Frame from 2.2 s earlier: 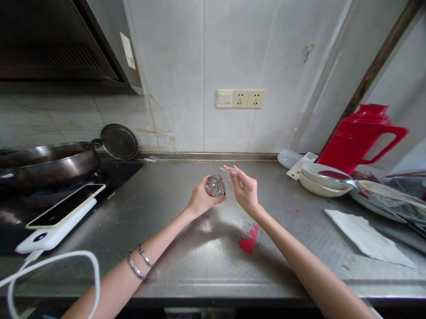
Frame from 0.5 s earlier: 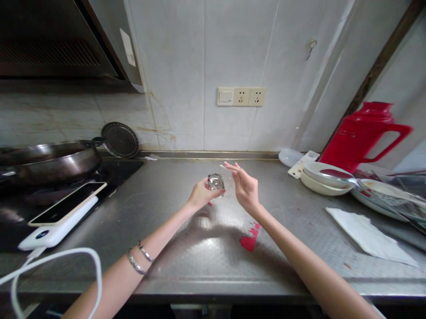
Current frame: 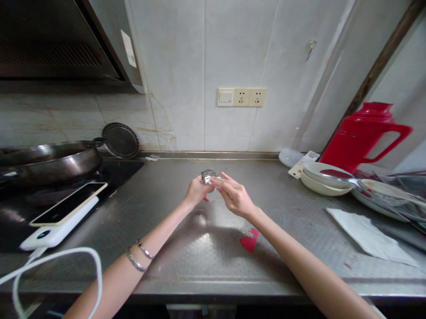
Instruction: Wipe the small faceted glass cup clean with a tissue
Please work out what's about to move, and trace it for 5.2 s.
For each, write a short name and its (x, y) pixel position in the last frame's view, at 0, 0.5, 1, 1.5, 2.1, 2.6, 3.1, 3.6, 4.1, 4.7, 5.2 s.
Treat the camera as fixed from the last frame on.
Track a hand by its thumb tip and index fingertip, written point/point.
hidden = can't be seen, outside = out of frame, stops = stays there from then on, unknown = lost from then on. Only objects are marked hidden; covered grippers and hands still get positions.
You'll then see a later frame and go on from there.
small faceted glass cup: (208, 177) (216, 182) (218, 181) (215, 182) (216, 184) (214, 182) (218, 188) (219, 187) (213, 182) stops
small folded white tissue: (211, 179) (220, 172) (227, 175) (224, 173) (220, 171) (225, 171) (215, 178) (223, 174) (211, 185) (218, 176) (219, 173)
left hand: (220, 183)/(215, 181) (226, 195)/(217, 174) (225, 196)/(209, 163) (226, 196)/(213, 170) (228, 197)/(213, 174) (224, 194)/(211, 172) (225, 200)/(218, 177) (229, 200)/(218, 177) (225, 194)/(213, 176) (226, 194)/(214, 176) (227, 188)/(219, 183)
right hand: (219, 189)/(208, 185) (225, 173)/(216, 171) (219, 180)/(214, 173) (223, 172)/(215, 180) (226, 173)/(217, 170) (232, 174)/(222, 171) (223, 185)/(213, 181) (228, 175)/(220, 172) (220, 192)/(207, 190) (225, 184)/(214, 176) (226, 185)/(216, 178)

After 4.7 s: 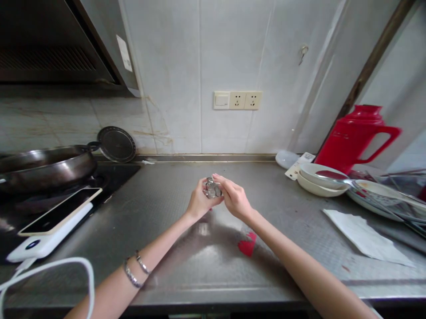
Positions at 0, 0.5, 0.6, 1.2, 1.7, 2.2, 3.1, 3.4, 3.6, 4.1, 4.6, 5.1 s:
small folded white tissue: (215, 180) (216, 177) (216, 177) (217, 179) (207, 190) (221, 176) (221, 178) (224, 178) (219, 178) (213, 192) (216, 180) (224, 178)
left hand: (223, 198)/(211, 180) (224, 192)/(217, 187) (224, 192)/(216, 186) (226, 200)/(216, 184) (220, 198)/(210, 182) (227, 202)/(214, 180) (224, 203)/(211, 174) (225, 204)/(212, 176) (225, 208)/(214, 178) (225, 203)/(214, 181) (225, 202)/(214, 180) (223, 198)/(213, 183)
right hand: (222, 188)/(211, 180) (223, 189)/(212, 181) (224, 189)/(212, 182) (223, 186)/(213, 182) (216, 200)/(203, 196) (227, 173)/(219, 174) (221, 175)/(216, 182) (225, 174)/(223, 182) (223, 178)/(216, 184) (219, 190)/(209, 189) (221, 187)/(212, 180) (230, 176)/(222, 182)

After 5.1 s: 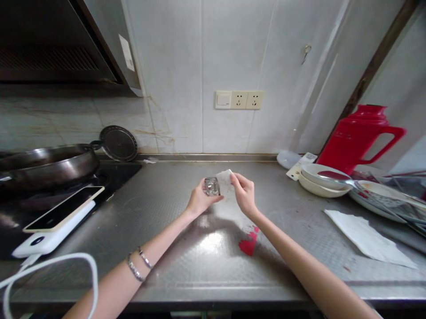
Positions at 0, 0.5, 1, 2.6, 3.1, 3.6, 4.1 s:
small faceted glass cup: (212, 186) (212, 186) (216, 191) (213, 189) (216, 193) (220, 196) (216, 194)
small folded white tissue: (225, 177) (209, 191) (220, 179) (216, 193) (228, 194) (230, 187) (219, 183)
left hand: (224, 198)/(214, 183) (221, 200)/(213, 182) (224, 206)/(213, 181) (203, 180)/(218, 191) (210, 181)/(227, 194) (214, 181)/(225, 199) (217, 180)/(218, 195)
right hand: (231, 176)/(223, 181) (216, 198)/(208, 196) (222, 176)/(225, 187) (222, 209)/(211, 199) (236, 211)/(225, 199) (232, 187)/(227, 196) (224, 191)/(217, 184)

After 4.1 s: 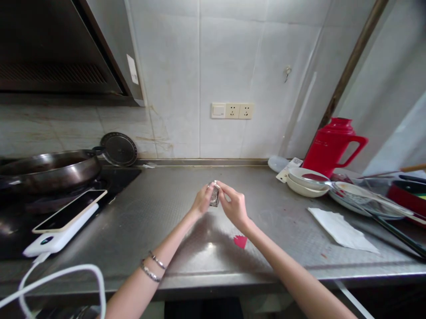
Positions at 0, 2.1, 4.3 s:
small folded white tissue: (216, 184) (206, 187) (223, 195)
left hand: (214, 182)/(215, 195) (201, 181)/(209, 194) (211, 187)/(224, 200)
right hand: (220, 191)/(214, 185) (209, 199)/(202, 188) (232, 209)/(221, 201)

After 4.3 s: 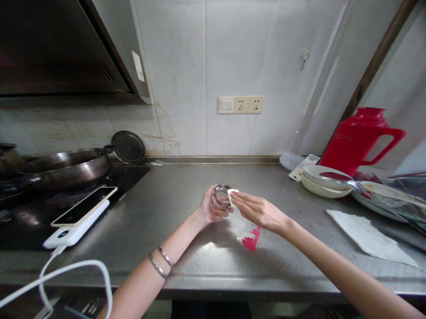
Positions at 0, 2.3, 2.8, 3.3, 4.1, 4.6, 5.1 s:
small faceted glass cup: (222, 197) (218, 189) (220, 191) (220, 190) (221, 188) (221, 184) (223, 186)
small folded white tissue: (232, 195) (217, 189) (224, 188) (227, 187) (241, 184) (233, 178) (227, 179)
left hand: (219, 186)/(233, 200) (215, 178)/(219, 191) (215, 178)/(223, 190) unknown
right hand: (241, 210)/(229, 202) (226, 198)/(212, 196) (231, 199)/(216, 195) (233, 200)/(219, 195) (247, 181)/(242, 180) (233, 174)/(229, 175) (229, 178)/(224, 178)

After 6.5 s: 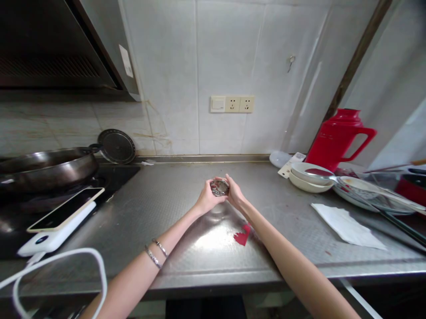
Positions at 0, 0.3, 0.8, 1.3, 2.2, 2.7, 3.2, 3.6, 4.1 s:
left hand: (228, 198)/(216, 182) (226, 194)/(210, 179) (226, 195)/(220, 181) (225, 194)/(210, 179) (225, 195)/(214, 177) (223, 194)/(209, 180) (225, 193)/(217, 180) stops

